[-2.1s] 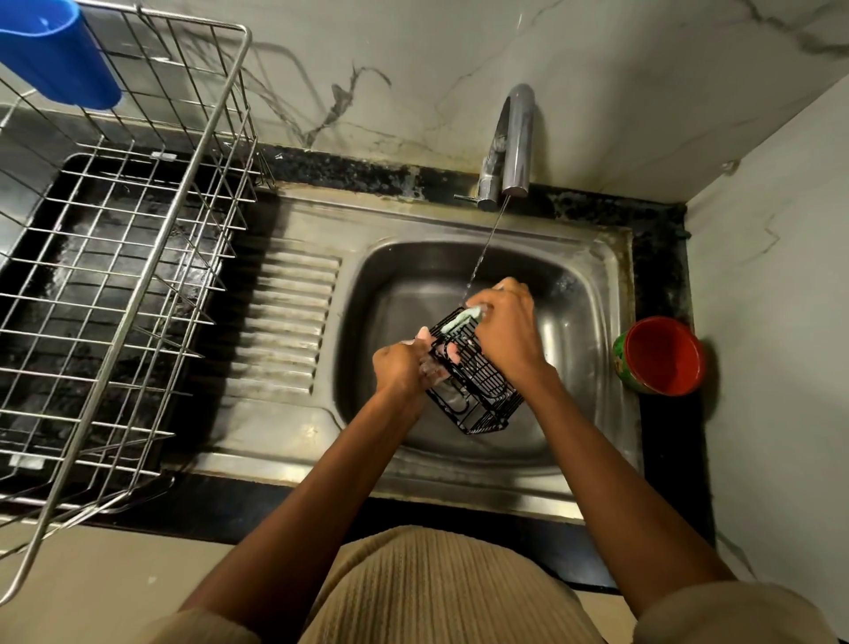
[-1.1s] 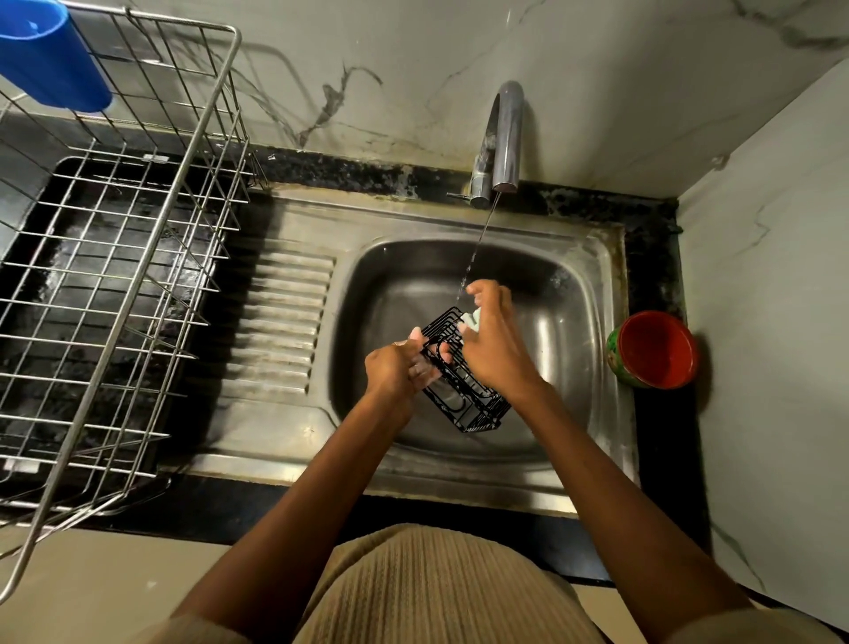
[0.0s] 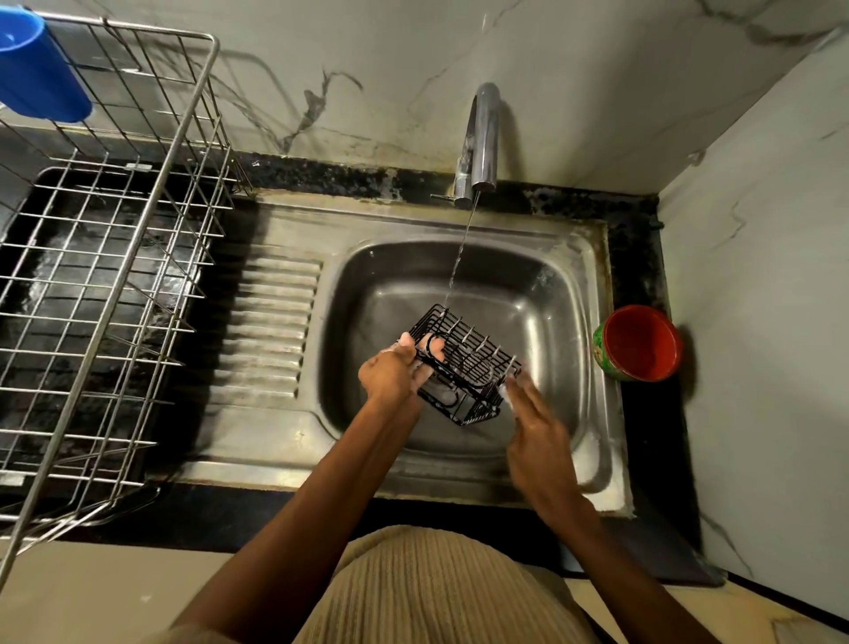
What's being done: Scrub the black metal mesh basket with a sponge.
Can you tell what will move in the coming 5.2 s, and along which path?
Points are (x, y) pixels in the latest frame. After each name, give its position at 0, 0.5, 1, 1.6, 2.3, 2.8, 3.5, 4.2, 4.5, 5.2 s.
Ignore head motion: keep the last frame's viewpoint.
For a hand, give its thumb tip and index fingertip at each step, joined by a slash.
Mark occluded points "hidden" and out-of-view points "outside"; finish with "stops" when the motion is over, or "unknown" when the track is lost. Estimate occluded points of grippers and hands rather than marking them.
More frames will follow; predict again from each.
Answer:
black wire mesh basket: (462, 364) (444, 362) (423, 367) (423, 351) (414, 371) (432, 352) (419, 369) (421, 361) (413, 362) (425, 349)
small pale green sponge: (507, 388) (514, 355) (506, 360) (481, 330) (475, 372) hidden hidden hidden (449, 351) (407, 331)
left hand: (412, 345)/(416, 343) (441, 346)/(438, 354) (444, 355)/(450, 351) (438, 360)/(458, 354) (415, 374)/(434, 360) (370, 343)/(442, 349) (386, 339)/(428, 336) (409, 350)/(436, 350) (422, 372)/(442, 354) (443, 394)/(459, 371)
right hand: (526, 426)/(512, 371) (519, 365)/(501, 343) (506, 364)/(497, 337) (442, 350)/(425, 341) (473, 371)/(452, 362) (418, 384)/(406, 340) (418, 370)/(390, 324) (459, 391)/(422, 355) (464, 356)/(438, 314) (423, 344)/(385, 280)

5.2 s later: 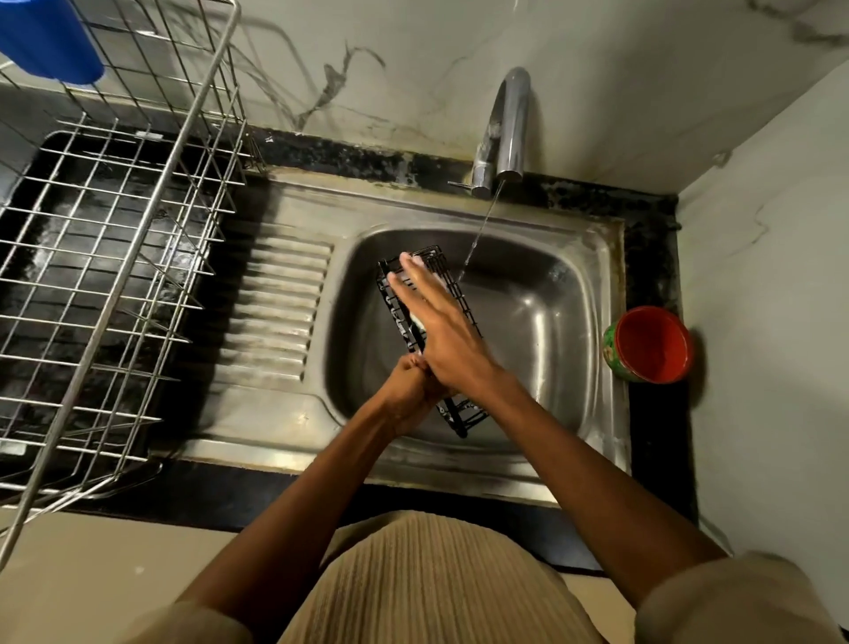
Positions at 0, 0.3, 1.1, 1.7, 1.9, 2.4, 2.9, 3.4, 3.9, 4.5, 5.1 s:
black wire mesh basket: (435, 340) (437, 342) (447, 357) (425, 328) (419, 333) (445, 350) (447, 341) (411, 317) (444, 338) (415, 317) (425, 320)
small pale green sponge: (418, 320) (450, 288) (461, 263) (429, 359) (444, 373) (430, 262) (436, 287) (460, 327) (457, 278) (481, 341) (501, 339)
left hand: (451, 386)/(468, 363) (445, 408)/(471, 362) (427, 396)/(461, 380) (405, 386)/(409, 349) (395, 362)/(397, 357) (410, 375)/(418, 367) (412, 367)/(416, 364) (391, 348)/(387, 342) (415, 361)/(414, 360) (399, 341)/(386, 333) (406, 349)/(396, 342)
right hand: (434, 334)/(399, 267) (467, 309)/(450, 235) (476, 267)/(446, 252) (432, 369)/(426, 325) (459, 377)/(442, 354) (454, 283)/(427, 248) (442, 315)/(418, 285) (487, 353)/(457, 327) (469, 282)/(453, 259) (496, 349)/(476, 318) (513, 344)/(504, 315)

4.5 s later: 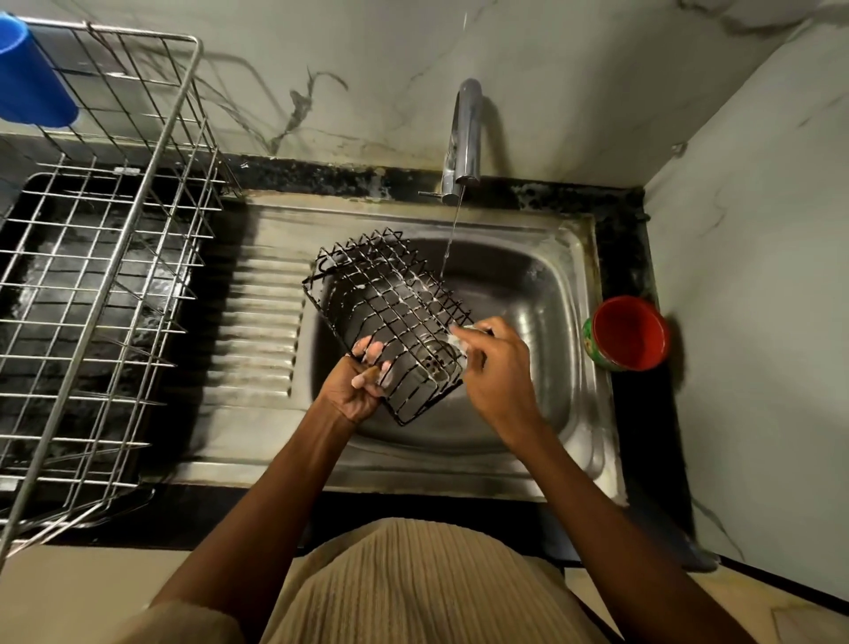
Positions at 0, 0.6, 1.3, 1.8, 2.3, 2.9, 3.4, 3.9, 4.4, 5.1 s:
black wire mesh basket: (393, 323) (403, 325) (425, 325) (433, 342) (408, 333) (440, 348) (429, 348) (436, 366) (434, 358) (451, 361)
small pale green sponge: (459, 341) (480, 338) (414, 355) (485, 326) (462, 371) (425, 296) (471, 315) (494, 278) (508, 324) (480, 305)
left hand: (378, 347)/(367, 341) (387, 355)/(376, 349) (406, 345)/(409, 357) (412, 364)/(402, 368) (395, 358)/(378, 363) (405, 372)/(415, 364) (386, 372)/(395, 368) (392, 387)/(395, 384) (386, 385)/(387, 377) (367, 351)/(384, 341)
right hand: (475, 348)/(453, 319) (492, 341)/(481, 314) (423, 352)/(408, 339) (503, 319)/(489, 294) (479, 368)/(463, 353) (445, 294)/(428, 273) (483, 317)/(471, 296) (517, 297)/(509, 270) (521, 338)/(506, 325) (477, 319)/(479, 328)

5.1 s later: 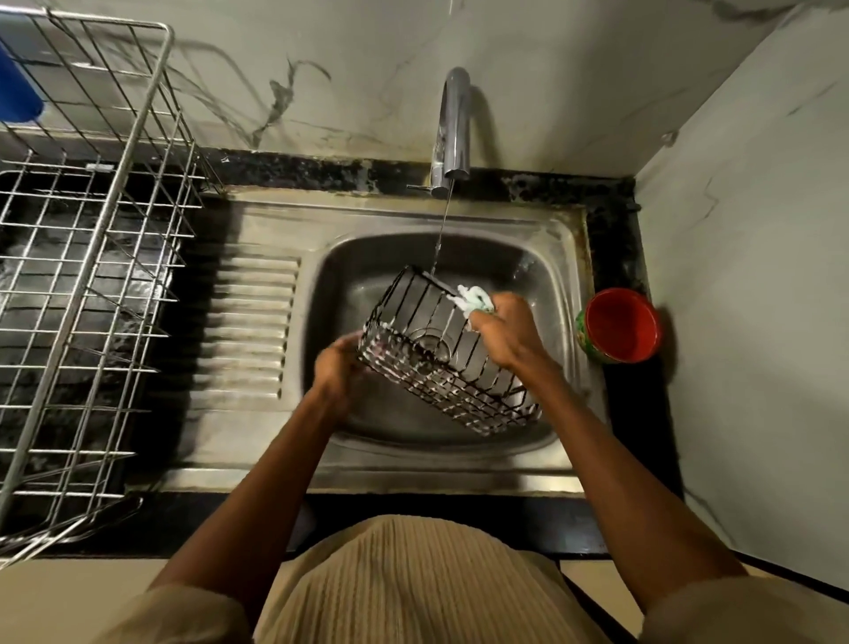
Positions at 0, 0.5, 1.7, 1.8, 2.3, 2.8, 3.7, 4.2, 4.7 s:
black wire mesh basket: (444, 359) (456, 350) (450, 350) (460, 350) (484, 350) (469, 337) stops
small pale green sponge: (472, 301) (437, 338) (464, 335) (454, 326) (409, 309) (426, 311) (406, 341) (382, 371) (401, 374)
left hand: (359, 350)/(376, 339) (413, 346)/(408, 339) (392, 399)/(395, 374) (397, 401)/(399, 363) (416, 387)/(420, 358) (399, 339)/(402, 335) (396, 328)/(393, 308) (386, 326)/(386, 309) (388, 326)/(387, 308)
right hand: (470, 316)/(471, 325) (448, 342)/(451, 354) (468, 346)/(459, 354) (463, 341)/(457, 342) (408, 324)/(404, 324) (429, 337)/(434, 316) (410, 352)/(413, 348) (399, 388)/(374, 377) (389, 345)/(411, 376)

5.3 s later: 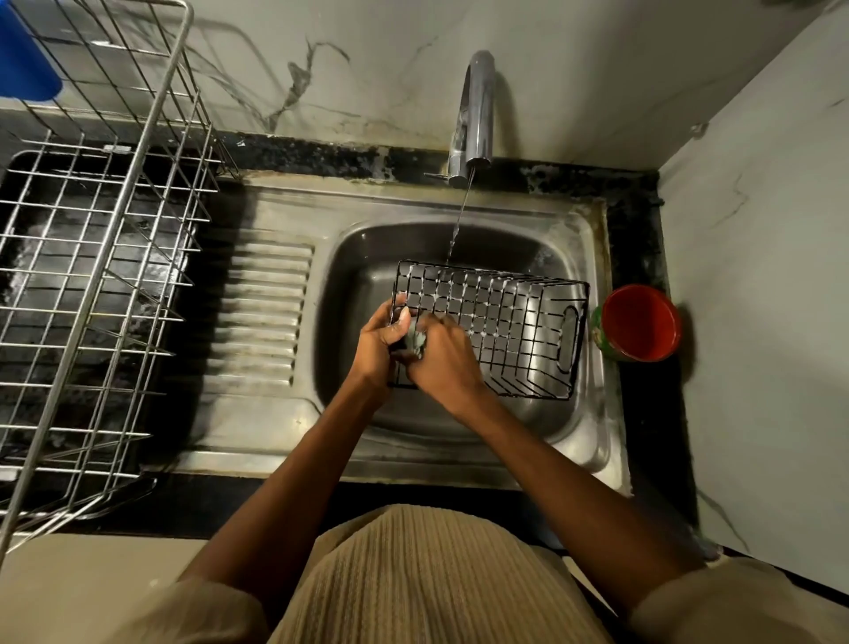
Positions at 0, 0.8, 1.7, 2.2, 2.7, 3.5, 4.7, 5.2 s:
black wire mesh basket: (488, 331) (476, 332) (457, 322) (461, 320) (462, 320) (483, 324) (487, 342) (469, 336)
small pale green sponge: (415, 339) (441, 367) (454, 370) (437, 362) (488, 368) (397, 362) (463, 308) (476, 310)
left hand: (411, 319)/(412, 301) (395, 319)/(395, 299) (377, 312)/(376, 291) (382, 311)/(380, 289) (380, 309)/(382, 290) (395, 328)/(409, 327) (420, 326)/(416, 321) (396, 326)/(399, 321)
right hand: (401, 354)/(415, 327) (448, 365)/(437, 360) (456, 377)/(445, 363) (440, 374)/(433, 355) (511, 355)/(500, 347) (404, 361)/(391, 357) (482, 315)/(480, 306) (479, 320)/(492, 315)

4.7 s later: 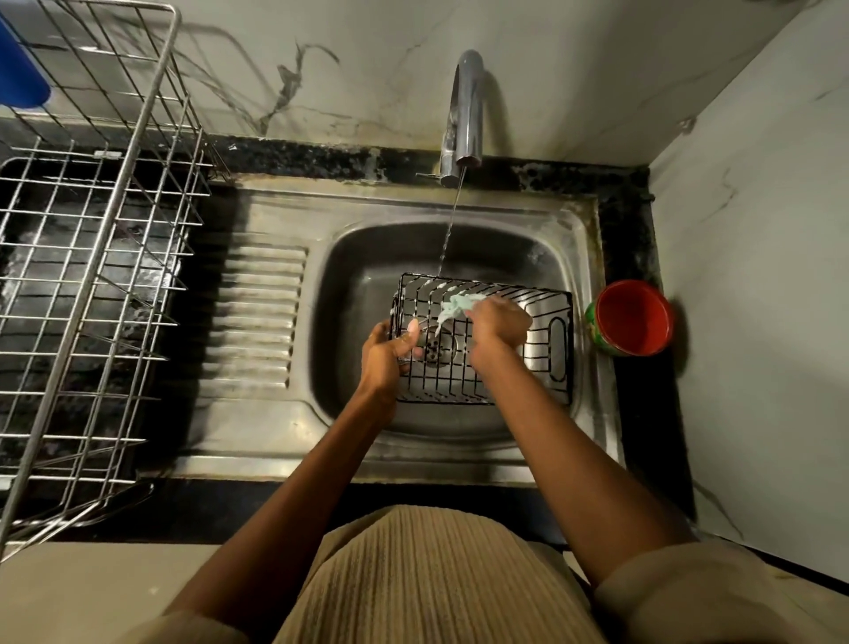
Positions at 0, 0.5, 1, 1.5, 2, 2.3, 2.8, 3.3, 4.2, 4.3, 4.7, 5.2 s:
black wire mesh basket: (483, 340) (464, 334) (483, 327) (452, 326) (442, 315) (461, 317) (451, 319) (427, 325) (433, 335) (438, 334) (434, 335) (446, 339)
small pale green sponge: (458, 307) (471, 309) (476, 318) (480, 328) (420, 358) (402, 352) (475, 318) (467, 383) (465, 334) (456, 355) (487, 304) (455, 311)
left hand: (415, 326)/(411, 321) (392, 326)/(394, 321) (411, 312)/(413, 309) (403, 284)/(382, 284) (398, 294)/(363, 281) (412, 296)/(378, 287) (413, 293)/(373, 277) (409, 299)/(356, 276) (395, 297)/(378, 308) (399, 297)/(387, 309) (394, 313)/(379, 324) (396, 318)/(393, 323)
right hand: (477, 313)/(475, 304) (474, 319)/(487, 314) (397, 357)/(385, 343) (492, 331)/(499, 321) (415, 367)/(415, 359) (402, 363)/(398, 346) (494, 327)/(482, 301) (485, 381)/(479, 377) (479, 340)/(466, 332) (465, 358)/(456, 351) (503, 329)/(487, 306) (473, 329)/(459, 302)

